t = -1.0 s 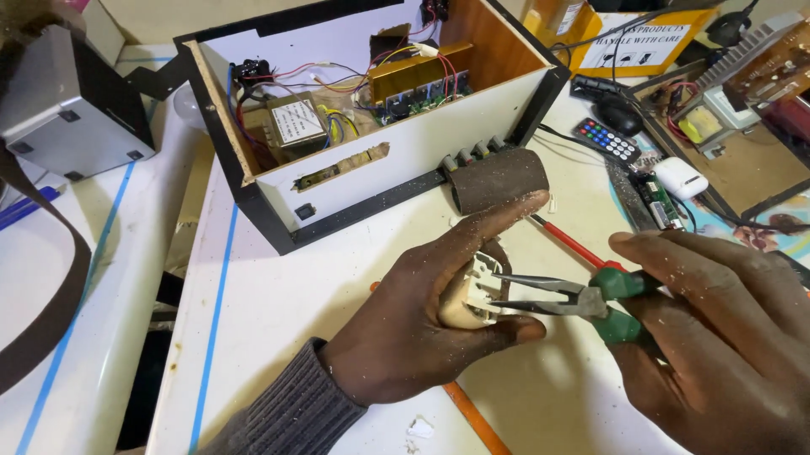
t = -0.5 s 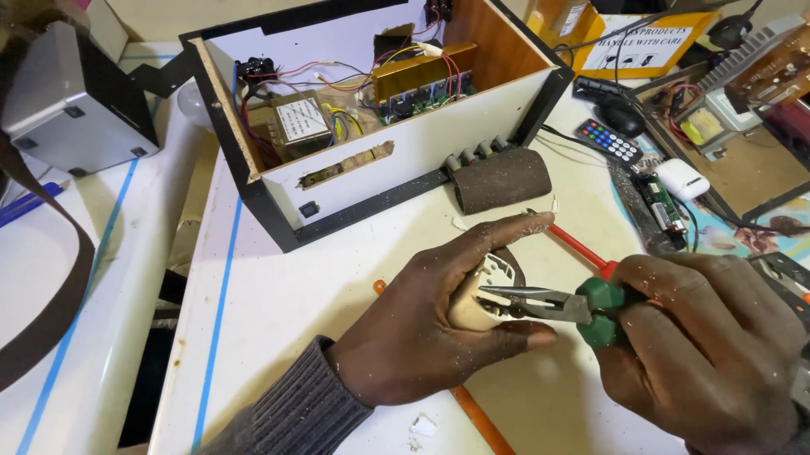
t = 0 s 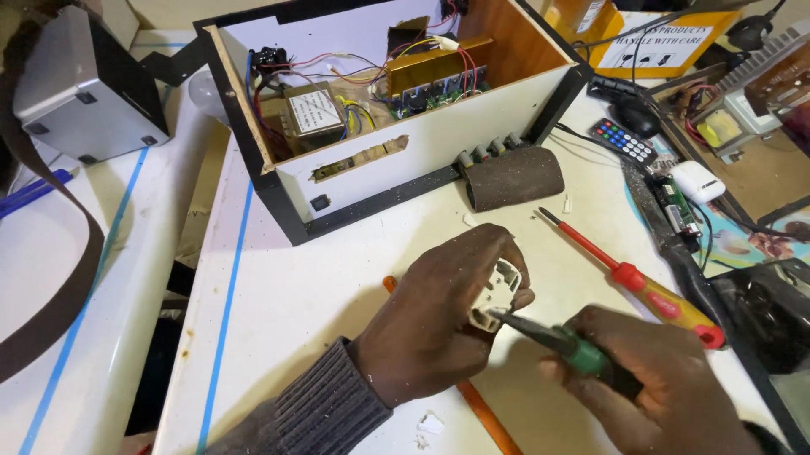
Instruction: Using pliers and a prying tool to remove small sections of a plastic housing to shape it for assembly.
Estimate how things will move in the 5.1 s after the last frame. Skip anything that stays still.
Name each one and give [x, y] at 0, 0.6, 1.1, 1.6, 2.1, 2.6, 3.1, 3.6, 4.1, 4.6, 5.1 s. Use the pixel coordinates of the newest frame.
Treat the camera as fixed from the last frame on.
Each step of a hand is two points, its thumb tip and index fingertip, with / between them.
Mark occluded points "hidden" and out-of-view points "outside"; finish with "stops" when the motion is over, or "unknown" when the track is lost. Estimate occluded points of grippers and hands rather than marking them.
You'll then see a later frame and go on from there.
small white plastic charger housing: [495, 294] [473, 274] [467, 269] [477, 265] [476, 257] [477, 258] [479, 261] [448, 239] [447, 230] stops
green-handled needle-nose pliers: [572, 349] [576, 257] [564, 244] [545, 253] [541, 258] [541, 260] [544, 261] [553, 256] [541, 292] [523, 297] [511, 292]
left hand: [468, 330]/[511, 301] [516, 279]/[508, 273] [482, 280]/[503, 269] [494, 300]/[522, 240] [511, 281]/[505, 205] [516, 284]/[506, 216] [514, 286]/[503, 246] [519, 255]/[452, 221] [485, 232]/[467, 217] [474, 223]/[484, 212] [470, 222]/[479, 217]
right hand: [544, 364]/[574, 363] [577, 280]/[545, 289] [577, 261]/[556, 299] [543, 289]/[562, 275] [540, 294]/[561, 279] [541, 295]/[562, 275] [541, 296]/[563, 278] [563, 272]/[575, 277] [526, 318]/[514, 343] [512, 324]/[503, 340] [502, 315]/[524, 345]

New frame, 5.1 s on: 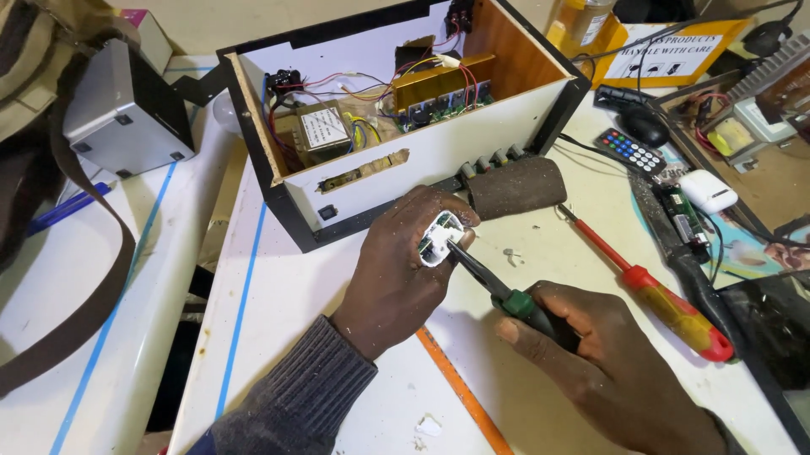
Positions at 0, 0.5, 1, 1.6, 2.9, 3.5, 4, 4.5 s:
small white plastic charger housing: [440, 239] [440, 243] [444, 250] [450, 259] [466, 241] [476, 240] [475, 242] [468, 217]
green-handled needle-nose pliers: [511, 300] [514, 295] [518, 299] [543, 288] [553, 264] [542, 266] [550, 274] [550, 274]
left hand: [466, 231]/[475, 226] [421, 264]/[449, 220] [414, 261]/[432, 248] [496, 295]/[500, 277] [495, 267]/[491, 185] [506, 270]/[505, 193] [509, 275]/[494, 191] [486, 235]/[491, 190]
right hand: [501, 322]/[524, 352] [491, 312]/[558, 341] [507, 319]/[548, 329] [522, 316]/[509, 322] [547, 289]/[571, 300] [546, 292]/[566, 283] unknown

